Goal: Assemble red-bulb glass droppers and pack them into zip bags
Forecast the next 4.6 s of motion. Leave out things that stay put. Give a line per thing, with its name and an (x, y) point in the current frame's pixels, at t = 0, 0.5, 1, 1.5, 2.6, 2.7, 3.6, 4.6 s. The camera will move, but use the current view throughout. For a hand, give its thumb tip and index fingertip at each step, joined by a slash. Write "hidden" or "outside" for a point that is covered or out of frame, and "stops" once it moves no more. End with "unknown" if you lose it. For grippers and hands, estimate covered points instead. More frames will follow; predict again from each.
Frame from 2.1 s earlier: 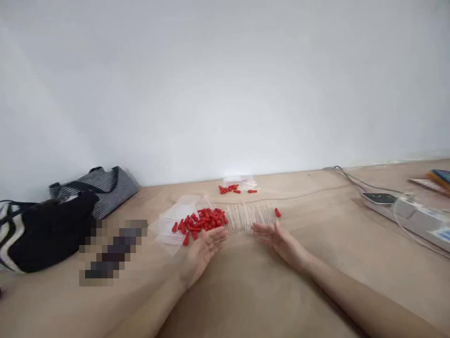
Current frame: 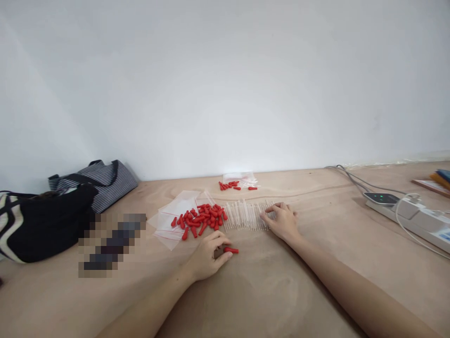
red rubber bulb: (231, 251) (229, 241) (228, 240) (230, 243) (229, 233) (229, 234) (228, 243) (231, 245)
clear glass dropper tube: hidden hidden (260, 208) (247, 231) (242, 235) (242, 236) (243, 241) (245, 244)
left hand: (230, 253)/(234, 248) (227, 245)/(228, 238) (226, 244)/(228, 235) (233, 244)/(236, 244) (233, 237)/(234, 236) (233, 237)/(234, 236) (235, 243)/(236, 243) (238, 247)/(240, 247)
right hand: (262, 214)/(266, 214) (259, 212)/(263, 216) (263, 208)/(263, 211) (258, 235)/(249, 235) (248, 239)/(243, 238) (248, 239)/(242, 238) (247, 240)/(244, 246) (246, 242)/(247, 252)

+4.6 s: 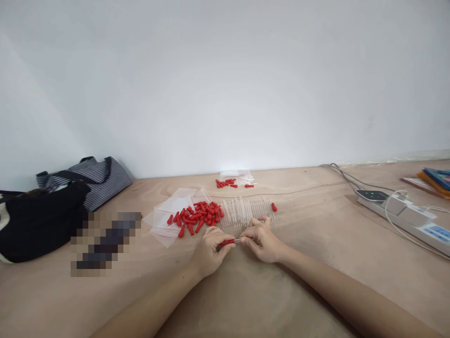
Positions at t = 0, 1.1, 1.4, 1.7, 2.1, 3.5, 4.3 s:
red rubber bulb: (227, 242) (274, 191) (272, 200) (272, 200) (277, 199) stops
clear glass dropper tube: (241, 241) (281, 200) (278, 209) (277, 209) hidden (283, 212) (283, 212)
red rubber bulb: (274, 207) (274, 207) (274, 207) (274, 207) (275, 208) (250, 241) (250, 241)
left hand: (235, 244)/(237, 244) (225, 235)/(225, 227) (225, 236)/(226, 232) (224, 235)/(226, 236) (224, 236)/(226, 237) (244, 203)/(237, 201) (249, 202)/(240, 203)
right hand: (242, 239)/(244, 248) (279, 201)/(280, 211) (277, 206)/(279, 213) (275, 207)/(276, 208) (275, 205)/(276, 209) (250, 246)/(251, 245) (251, 245)/(252, 244)

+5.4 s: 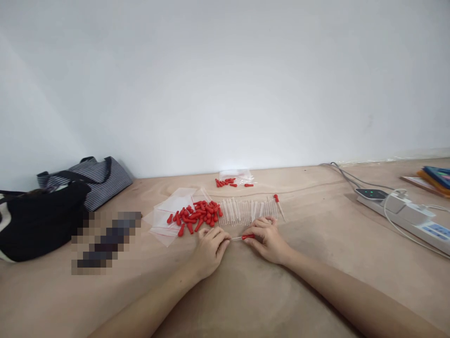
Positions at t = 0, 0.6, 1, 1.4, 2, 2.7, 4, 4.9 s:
red rubber bulb: (248, 237) (247, 238) (245, 241) (245, 238) (245, 241) (254, 210) (264, 202) (272, 196)
clear glass dropper tube: (235, 238) (235, 240) (234, 243) (233, 241) (233, 243) (240, 223) (272, 210) (280, 204)
right hand: (246, 240)/(244, 240) (241, 240)/(241, 243) (238, 244)/(239, 246) (240, 241)/(239, 240) (239, 244)/(239, 246) (255, 207)/(254, 201) (269, 208)/(276, 213) (275, 201)/(280, 203)

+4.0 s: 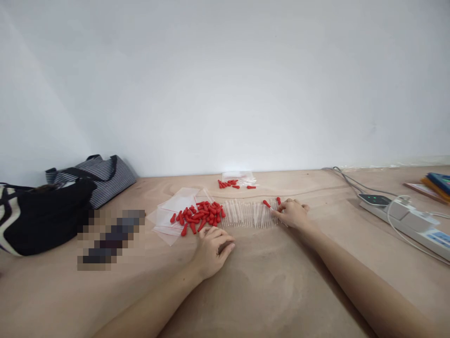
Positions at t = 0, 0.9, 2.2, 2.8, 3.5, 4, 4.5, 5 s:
red rubber bulb: (266, 204) (275, 198) stops
clear glass dropper tube: (275, 212) (283, 206) (280, 208) hidden hidden (282, 214) stops
red rubber bulb: hidden hidden hidden hidden (211, 207) (228, 245) (228, 238) (228, 241)
clear glass dropper tube: hidden hidden hidden hidden (270, 206) (247, 236) (242, 238) (241, 242)
left hand: (232, 245)/(235, 244) (226, 238)/(228, 240) (224, 237)/(226, 239) (210, 220)/(209, 217) (211, 209)/(213, 210) (225, 248)/(233, 238) (230, 240)/(232, 239) (232, 242)/(234, 245)
right hand: (272, 211)/(278, 215) (278, 204)/(282, 206) (278, 204)/(280, 202) (269, 211)/(274, 215) (271, 206)/(274, 216) (257, 238)/(249, 238) (253, 242)/(246, 242) (249, 243)/(243, 243)

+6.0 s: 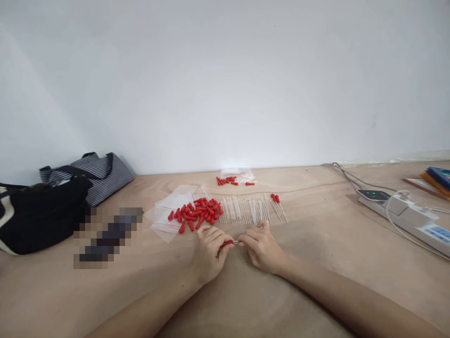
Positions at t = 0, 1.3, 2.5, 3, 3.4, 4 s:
red rubber bulb: (226, 244) (279, 199) (294, 202) stops
clear glass dropper tube: (238, 243) hidden hidden (294, 215) stops
red rubber bulb: hidden hidden hidden (217, 202) (228, 239) (226, 234)
clear glass dropper tube: hidden hidden hidden (256, 213) (243, 231) (240, 233)
left hand: (232, 242)/(233, 246) (225, 240)/(227, 230) (215, 216)/(214, 213) (216, 206)/(216, 207) (229, 242)/(233, 235) (227, 236)/(230, 235)
right hand: (246, 242)/(240, 246) (281, 206)/(277, 202) (272, 208)/(274, 213) (261, 217)/(259, 217) (256, 232)/(246, 231) (250, 235)/(239, 233)

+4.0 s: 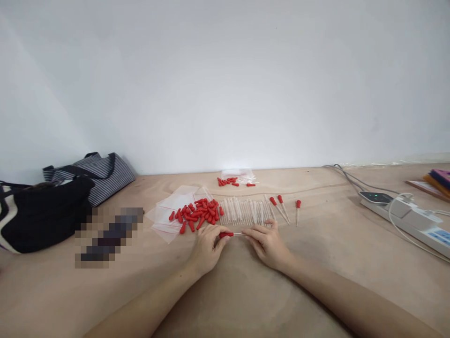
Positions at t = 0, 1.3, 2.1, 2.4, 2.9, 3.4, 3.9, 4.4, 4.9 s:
red rubber bulb: (226, 235) (227, 242) (228, 244) (229, 239) (228, 243) (229, 244) (235, 237) (289, 207) (281, 203)
clear glass dropper tube: (240, 235) (240, 242) (239, 243) (241, 239) (240, 243) (241, 244) (247, 235) (271, 223) (290, 215)
left hand: (228, 237)/(230, 236) (233, 242)/(234, 246) (235, 243)/(235, 245) (235, 243)/(232, 238) (233, 243)/(233, 246) (236, 243)/(235, 246) (237, 246)/(237, 226) unknown
right hand: (251, 237)/(240, 234) (254, 243)/(240, 243) (246, 243)/(240, 249) (247, 240)/(242, 245) (249, 243)/(241, 244) (244, 242)/(241, 252) (251, 235)/(246, 236) (285, 206)/(285, 206) (293, 201)/(295, 202)

